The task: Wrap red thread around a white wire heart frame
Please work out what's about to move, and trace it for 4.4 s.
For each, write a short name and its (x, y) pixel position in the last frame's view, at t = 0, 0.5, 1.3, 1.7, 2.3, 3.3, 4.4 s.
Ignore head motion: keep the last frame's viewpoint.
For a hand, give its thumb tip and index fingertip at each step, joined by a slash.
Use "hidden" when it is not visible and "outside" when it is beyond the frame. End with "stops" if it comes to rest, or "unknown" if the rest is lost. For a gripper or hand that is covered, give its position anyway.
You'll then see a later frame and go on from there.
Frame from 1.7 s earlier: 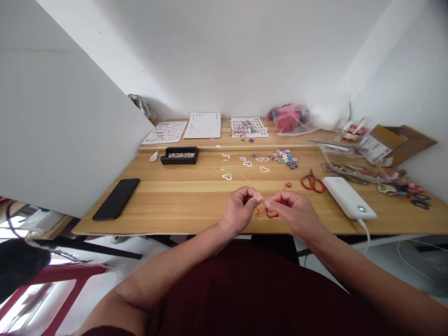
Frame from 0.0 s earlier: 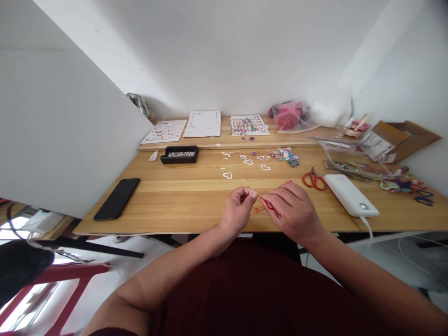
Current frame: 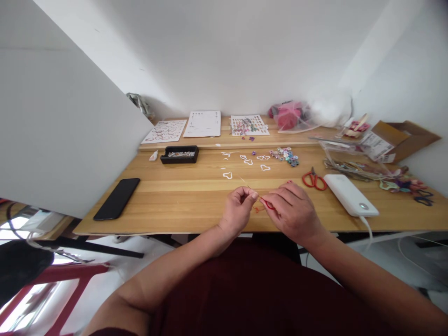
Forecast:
red thread-wrapped wire heart frame: (270, 205) (274, 208) (269, 205) (271, 208) (273, 203) (275, 207) (270, 190)
left hand: (260, 192)/(254, 197) (262, 195)/(256, 200) (260, 193)/(254, 200) (263, 193)/(255, 200) (262, 194)/(256, 200) (263, 195)/(257, 200) (257, 182)/(251, 187)
right hand: (267, 203)/(263, 203) (262, 200)/(270, 210) (265, 217)/(263, 193) (268, 203)/(264, 204) (268, 201)/(266, 203) (263, 198)/(269, 206) (256, 184)/(261, 192)

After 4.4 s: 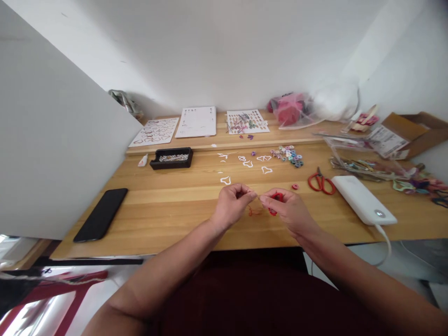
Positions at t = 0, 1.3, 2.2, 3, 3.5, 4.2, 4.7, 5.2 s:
red thread-wrapped wire heart frame: (275, 203) (264, 185) (250, 172) (253, 171) (253, 172) (256, 173) stops
red-handled scissors: (321, 182) (321, 182) (311, 181) (266, 195) (254, 194) (254, 191) stops
left hand: (259, 192)/(252, 198) (249, 174)/(245, 181) (239, 166)/(239, 171) (238, 166)/(239, 171) (238, 164)/(239, 169) (240, 166)/(239, 172) (239, 167)/(240, 172) (241, 169)/(240, 176)
right hand: (258, 196)/(265, 204) (254, 180)/(254, 184) (315, 186)/(321, 185) (264, 201)/(266, 205) (250, 190)/(249, 205) (254, 185)/(246, 200) (256, 181)/(244, 199) (259, 177)/(246, 197)

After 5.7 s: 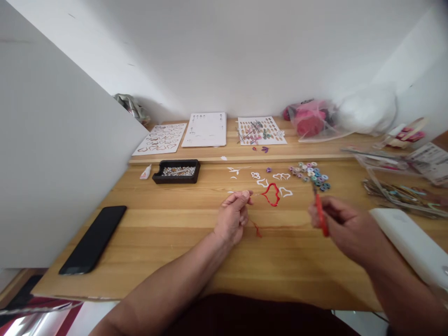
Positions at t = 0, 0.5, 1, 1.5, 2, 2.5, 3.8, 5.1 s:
red thread-wrapped wire heart frame: (271, 195) (273, 195) (288, 203) (316, 210) (313, 231) (292, 231) (285, 228) (282, 250)
red-handled scissors: (320, 210) (341, 197) (344, 200) stops
left hand: (250, 192)/(250, 195) (253, 193)/(251, 195) (261, 200)/(261, 203) (278, 219)/(280, 213) (289, 242)/(285, 248) (296, 238)/(282, 238) (291, 237)/(275, 235) (303, 268)/(289, 265)
right hand: (308, 209)/(310, 213) (343, 196)/(344, 202) (272, 203)/(277, 210) (292, 210)/(306, 220) (293, 241)/(304, 249) (288, 239)/(294, 245) (290, 247)/(292, 240) (293, 249)/(300, 258)

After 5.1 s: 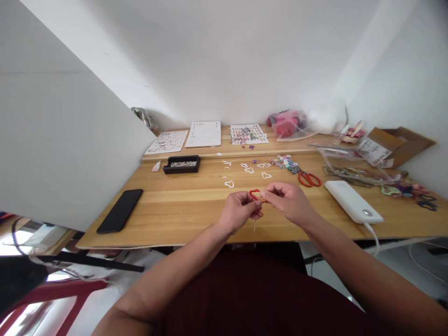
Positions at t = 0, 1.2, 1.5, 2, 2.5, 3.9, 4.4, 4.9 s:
red thread-wrapped wire heart frame: (255, 195) (256, 192) (256, 190) (254, 190) (256, 194) (259, 199) (253, 189) (247, 187)
left hand: (266, 201)/(260, 205) (255, 188)/(250, 193) (258, 191)/(252, 197) (256, 193)/(251, 199) (253, 191)/(248, 199) (261, 200)/(254, 201) (249, 184)/(249, 191) (253, 176)/(249, 184)
right hand: (261, 191)/(266, 200) (254, 199)/(256, 202) (257, 197)/(262, 203) (258, 196)/(264, 203) (255, 200)/(261, 207) (259, 190)/(265, 198) (257, 198)/(263, 206) (249, 193)/(251, 198)

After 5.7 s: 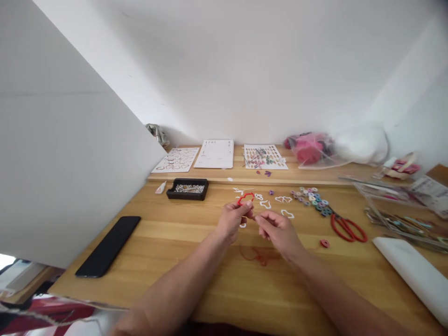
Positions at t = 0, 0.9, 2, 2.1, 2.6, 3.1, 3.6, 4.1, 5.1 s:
red thread-wrapped wire heart frame: (246, 200) (243, 202) (251, 201) (259, 208) (269, 221) (269, 215) (272, 212) (273, 210) (272, 205)
left hand: (254, 202)/(251, 211) (253, 206)/(250, 210) (259, 212)/(253, 214) (265, 219)/(259, 221) (275, 231)/(267, 236) (271, 227)/(264, 228) (273, 230)/(266, 229) stops
right hand: (255, 216)/(256, 223) (258, 225)/(255, 227) (262, 218)/(261, 216) (266, 214)/(265, 212) (266, 215)/(266, 220) (265, 217)/(271, 223) (265, 219)/(270, 223) (266, 216)/(270, 222) (269, 217)/(270, 223)

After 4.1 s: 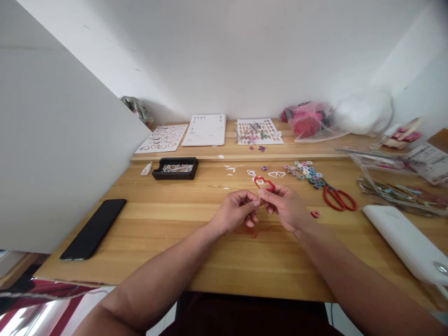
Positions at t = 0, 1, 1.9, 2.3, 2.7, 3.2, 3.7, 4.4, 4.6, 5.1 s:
red thread-wrapped wire heart frame: (265, 184) (264, 179) (267, 179) (270, 178) (273, 178) (278, 177) (280, 176) (284, 175) (291, 172) (274, 177)
right hand: (257, 191)/(262, 197) (260, 191)/(262, 197) (264, 190)/(266, 193) (264, 187)/(266, 191) (264, 185)/(268, 189) (268, 181)/(271, 187) (270, 180)/(273, 185) (272, 179)/(277, 184) (280, 174)/(284, 179) (265, 184)/(270, 187)

